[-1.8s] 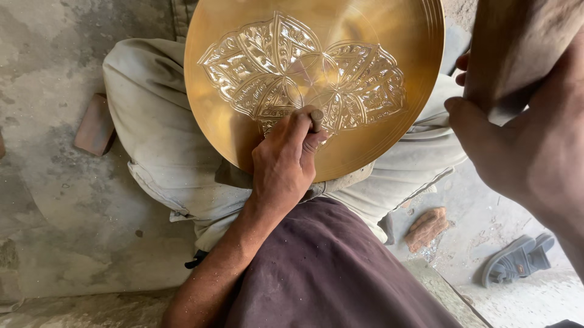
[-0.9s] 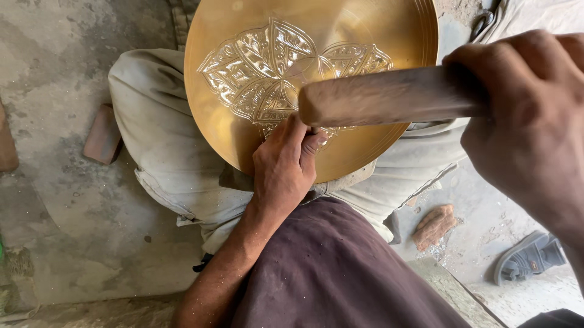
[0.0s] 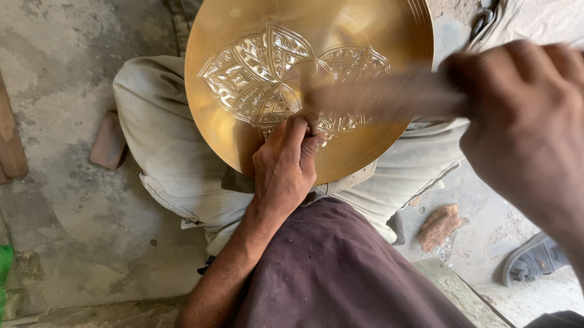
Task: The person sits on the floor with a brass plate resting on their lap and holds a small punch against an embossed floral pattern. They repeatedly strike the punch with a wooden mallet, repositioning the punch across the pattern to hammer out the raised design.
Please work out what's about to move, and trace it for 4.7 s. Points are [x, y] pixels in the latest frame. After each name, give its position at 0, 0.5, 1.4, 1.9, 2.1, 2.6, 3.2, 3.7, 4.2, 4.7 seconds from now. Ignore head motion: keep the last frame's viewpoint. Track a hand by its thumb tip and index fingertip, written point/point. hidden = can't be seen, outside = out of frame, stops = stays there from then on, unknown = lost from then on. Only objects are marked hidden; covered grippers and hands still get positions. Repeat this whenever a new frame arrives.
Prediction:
small metal punch: [312, 126] [320, 116] [209, 190] [248, 152] [270, 101] [302, 88] [310, 95] [310, 95] [312, 91] [315, 97]
wooden mallet stick: [452, 93] [480, 103] [458, 167] [458, 166] [451, 162] [455, 60] [414, 68] [406, 61] [411, 49] [407, 81]
left hand: [325, 134]/[314, 120] [331, 126]/[323, 118] [232, 189]/[216, 180] [270, 157]/[258, 144] [290, 112]/[276, 100] [315, 103]/[302, 83] [320, 103]/[306, 92] [321, 100]/[305, 94] [320, 104]/[309, 87] [321, 106]/[312, 92]
right hand: [476, 93]/[476, 54] [514, 121]/[505, 83] [425, 169]/[427, 165] [424, 168]/[429, 166] [421, 165]/[424, 165] [437, 110]/[480, 49] [436, 70]/[418, 41] [412, 62]/[409, 31] [424, 76]/[417, 50] [429, 82]/[421, 56]

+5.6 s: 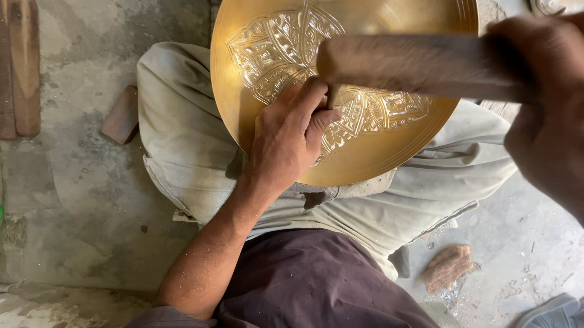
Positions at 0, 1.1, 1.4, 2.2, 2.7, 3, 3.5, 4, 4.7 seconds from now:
small metal punch: [331, 97] [341, 104] [343, 101] [351, 108] [353, 112] [352, 113] [351, 116] [346, 117] [336, 122]
wooden mallet stick: [484, 68] [487, 93] [532, 77] [513, 115] [520, 119] [564, 112] [497, 131] [506, 133] [485, 133]
left hand: [342, 111]/[330, 92] [349, 120]/[339, 99] [349, 120]/[344, 94] [352, 125]/[359, 96] [350, 130]/[357, 103] [349, 131]/[356, 104] [350, 132]/[348, 111] [348, 134]/[349, 107] [341, 132]/[338, 109]
right hand: [525, 81]/[503, 57] [529, 113]/[517, 66] [524, 112]/[508, 62] [540, 127]/[527, 83] [536, 138]/[525, 100] [525, 146]/[528, 113] [521, 143]/[551, 104] [536, 150]/[523, 112] [518, 142]/[535, 98]

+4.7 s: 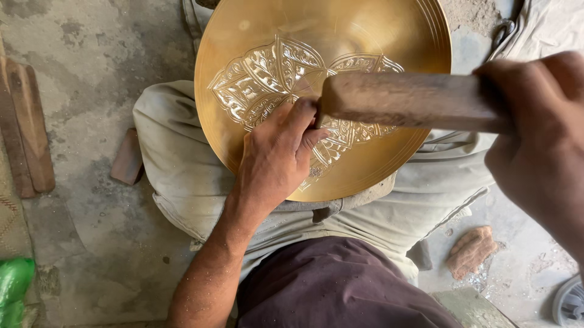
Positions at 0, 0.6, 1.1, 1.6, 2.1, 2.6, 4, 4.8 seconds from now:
small metal punch: [320, 119] [320, 113] [309, 123] [315, 125] [317, 127] [321, 136] stops
wooden mallet stick: [470, 103] [485, 87] [480, 103] [444, 58] [383, 67] [410, 106] [396, 114] [397, 100]
left hand: [328, 129]/[320, 107] [327, 130]/[320, 103] [326, 140]/[314, 120] [332, 139]/[316, 133] [333, 137]/[320, 132] [334, 139]/[322, 136] [332, 141]/[321, 141] [332, 144]/[322, 137]
right hand: [505, 106]/[512, 58] [493, 121]/[504, 70] [480, 134]/[495, 102] [414, 96]/[424, 59] [396, 95]/[398, 60] [395, 107]/[389, 88] [398, 108]/[398, 83] [433, 115]/[424, 95]

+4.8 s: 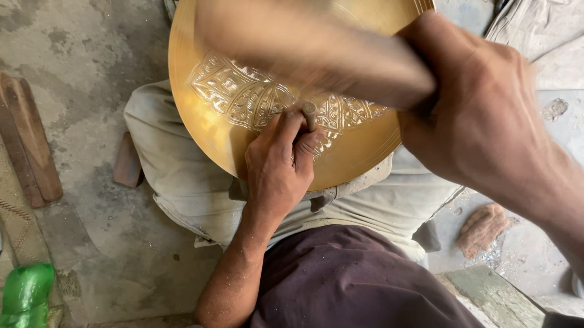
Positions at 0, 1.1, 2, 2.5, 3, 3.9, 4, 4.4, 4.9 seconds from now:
small metal punch: [309, 118] [297, 119] [304, 121] [304, 123] [303, 115] [306, 122] [305, 119] [307, 124] [303, 118]
wooden mallet stick: [388, 73] [428, 82] [389, 79] [398, 81] [392, 73] [392, 86] [385, 76] [396, 84] [395, 73]
right hand: [430, 87]/[418, 64] [415, 130]/[442, 30] [418, 76]/[388, 41] [429, 78]/[402, 30] [422, 79]/[396, 28] [431, 83]/[401, 50] [422, 91]/[401, 43] [422, 80]/[396, 44] [417, 68]/[392, 23]

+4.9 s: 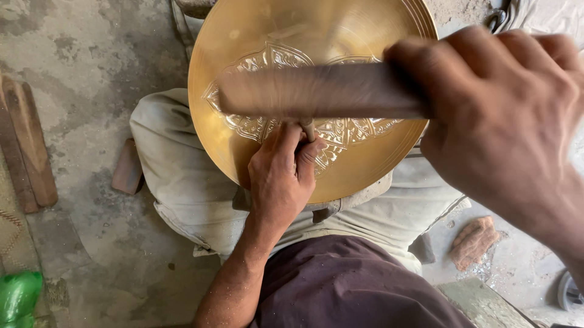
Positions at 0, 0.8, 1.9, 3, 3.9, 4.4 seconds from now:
small metal punch: [308, 129] [306, 128] [330, 118] [359, 128] [372, 137] [367, 133]
wooden mallet stick: [401, 90] [384, 91] [515, 91] [514, 129] [500, 150] [520, 167]
left hand: [323, 138]/[308, 133] [322, 138]/[306, 135] [344, 138]/[333, 110] [362, 139]/[365, 114] [352, 144]/[373, 125] [355, 144]/[365, 123]
right hand: [422, 87]/[401, 44] [423, 104]/[421, 53] [493, 129]/[501, 108] [482, 142]/[476, 137] [461, 155]/[481, 140] [476, 162]/[482, 154]

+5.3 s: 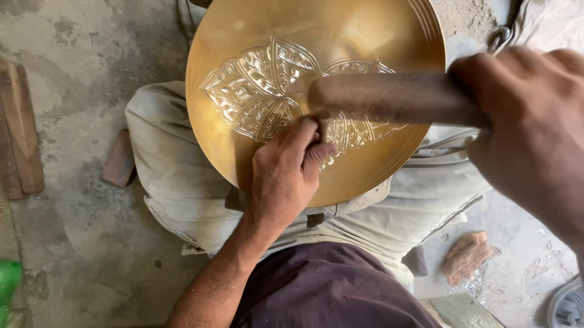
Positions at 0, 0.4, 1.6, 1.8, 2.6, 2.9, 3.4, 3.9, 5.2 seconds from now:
small metal punch: [324, 128] [330, 130] [309, 112] [302, 113] [308, 115] [308, 119] [325, 119] [363, 148] [318, 106]
wooden mallet stick: [452, 99] [478, 89] [537, 172] [536, 159] [507, 41] [517, 44] [492, 77] [458, 179] hidden
left hand: [336, 144]/[321, 130] [340, 147]/[331, 125] [325, 129]/[311, 90] [321, 126]/[300, 96] [326, 130]/[306, 106] [325, 130]/[308, 106] [331, 135]/[327, 107] [340, 136]/[378, 133] [330, 124]/[318, 91]
right hand: [472, 97]/[475, 56] [491, 115]/[493, 64] [474, 192]/[523, 166] [476, 177]/[520, 151] [489, 71]/[474, 22] [464, 86]/[470, 43] [477, 110]/[494, 65] [447, 193]/[464, 175] [497, 148]/[496, 142]

